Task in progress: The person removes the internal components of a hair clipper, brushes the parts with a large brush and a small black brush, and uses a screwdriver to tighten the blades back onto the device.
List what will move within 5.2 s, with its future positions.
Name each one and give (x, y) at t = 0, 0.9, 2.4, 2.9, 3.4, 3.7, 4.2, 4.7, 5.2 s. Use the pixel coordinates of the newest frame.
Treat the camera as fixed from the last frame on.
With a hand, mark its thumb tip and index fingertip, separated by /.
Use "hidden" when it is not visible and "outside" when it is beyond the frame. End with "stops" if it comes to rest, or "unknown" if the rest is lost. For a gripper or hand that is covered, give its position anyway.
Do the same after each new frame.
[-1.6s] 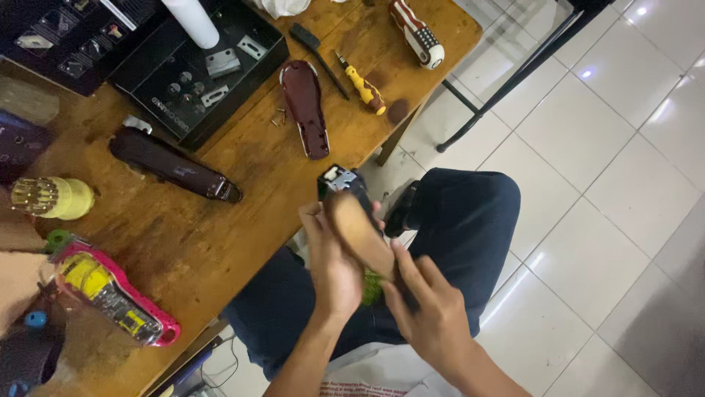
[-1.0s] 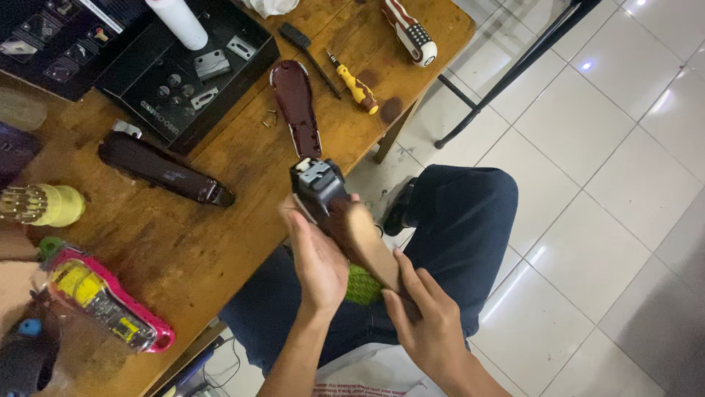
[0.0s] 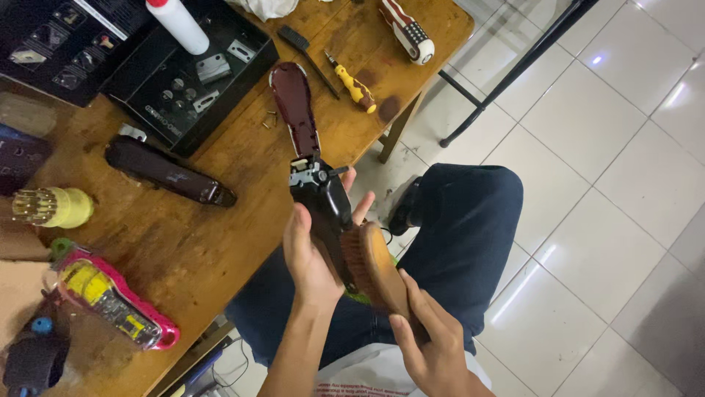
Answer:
black hair clipper body with red coil: (329, 222) (332, 224) (352, 215) (332, 216) (351, 223) (342, 215) (316, 208) (303, 212) (328, 232)
large wooden brush: (379, 271) (378, 260) (388, 262) (396, 247) (387, 216) (374, 269) (376, 281) (381, 279) (433, 218)
left hand: (295, 207)/(327, 172) (342, 239)/(347, 187) (314, 218)/(354, 187) (295, 206)/(335, 176) (317, 221)/(349, 191) (310, 219)/(339, 182) (286, 227)/(327, 180) (300, 234)/(306, 186) (318, 267)/(324, 203)
right hand: (394, 309)/(407, 269) (390, 303)/(397, 261) (395, 300)/(410, 259) (408, 284)/(425, 247) (400, 265)/(415, 223) (399, 303)/(414, 265) (397, 318)/(406, 275) (397, 310)/(407, 271) (357, 275)/(392, 235)

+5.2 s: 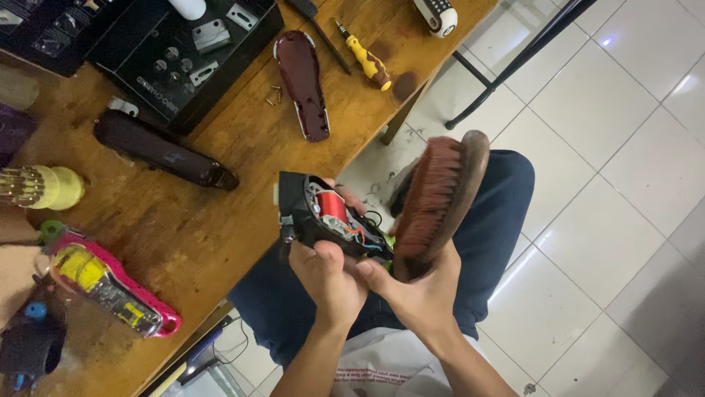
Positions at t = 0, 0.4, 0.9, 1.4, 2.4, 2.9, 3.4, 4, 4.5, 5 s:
black hair clipper body with red coil: (333, 218) (326, 223) (317, 207) (311, 200) (319, 203) (303, 199) (309, 203) (305, 199) (332, 211) (320, 220)
large wooden brush: (443, 205) (431, 216) (404, 221) (417, 237) (388, 253) (391, 265) (371, 257) (374, 257) (431, 226) (421, 208)
left hand: (323, 257)/(327, 187) (314, 261)/(324, 191) (281, 231)/(318, 178) (291, 217)/(309, 173) (283, 225)/(321, 178) (261, 206)/(314, 168) (263, 211)/(302, 161) (264, 210)/(308, 169) (285, 224)/(328, 179) (283, 241)/(325, 189)
right hand: (362, 264)/(398, 222) (357, 270)/(382, 232) (409, 269)/(418, 227) (427, 279)/(436, 239) (412, 288)/(417, 248) (413, 297)/(418, 260) (397, 295)/(403, 256) (398, 293)/(403, 255) (369, 280)/(409, 231) (352, 271)/(391, 221)

